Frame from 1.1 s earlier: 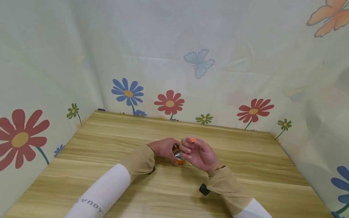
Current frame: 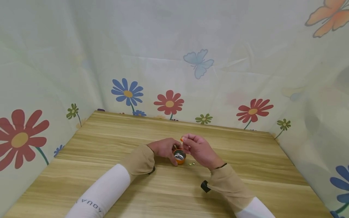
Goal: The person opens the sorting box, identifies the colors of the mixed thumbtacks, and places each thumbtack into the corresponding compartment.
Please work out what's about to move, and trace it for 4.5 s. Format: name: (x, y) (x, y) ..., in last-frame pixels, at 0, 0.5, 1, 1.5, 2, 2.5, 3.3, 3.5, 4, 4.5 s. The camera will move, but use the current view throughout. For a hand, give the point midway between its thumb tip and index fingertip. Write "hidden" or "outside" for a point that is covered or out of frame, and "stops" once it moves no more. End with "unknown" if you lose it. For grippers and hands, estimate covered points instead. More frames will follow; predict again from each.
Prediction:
right hand: (185, 141) (181, 147) (182, 151) (184, 152) (184, 152) (185, 152) (185, 153) (185, 153) (186, 149) (193, 154)

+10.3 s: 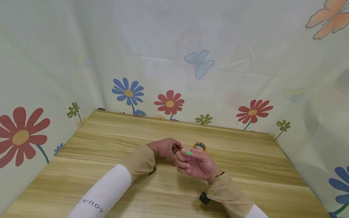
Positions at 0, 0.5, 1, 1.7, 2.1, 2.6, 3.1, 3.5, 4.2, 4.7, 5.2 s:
green thumbtack: (189, 153) (184, 145) (180, 146) hidden hidden hidden hidden hidden hidden hidden hidden
right hand: (191, 154) (188, 147) (183, 146) (182, 153) (181, 154) (181, 154) (181, 155) (180, 155) (186, 152) (195, 159) (195, 160)

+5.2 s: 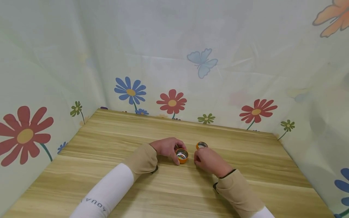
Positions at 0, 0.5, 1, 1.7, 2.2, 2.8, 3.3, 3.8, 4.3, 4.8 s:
right hand: (197, 160) (197, 160) (195, 157) (190, 150) (189, 154) (194, 152) (195, 150) stops

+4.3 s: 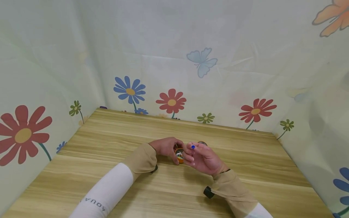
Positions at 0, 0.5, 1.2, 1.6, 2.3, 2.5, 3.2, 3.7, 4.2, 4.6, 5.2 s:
blue thumbtack: (193, 147) (193, 147) (185, 146) (184, 150) hidden hidden hidden hidden hidden hidden hidden
right hand: (196, 148) (195, 148) (188, 148) (187, 151) (185, 153) (186, 152) (187, 153) (186, 153) (185, 153) (185, 153) (188, 146)

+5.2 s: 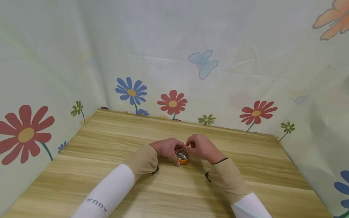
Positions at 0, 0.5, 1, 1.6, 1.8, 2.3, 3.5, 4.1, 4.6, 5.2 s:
round orange tin lid: (203, 146) (203, 146) (201, 148) (200, 148) (200, 148) (200, 145) (196, 144) (188, 148) (184, 153) (183, 154)
right hand: (188, 147) (195, 148) (198, 149) (199, 149) (199, 148) (199, 145) (194, 145) (188, 150) (184, 154) (183, 155)

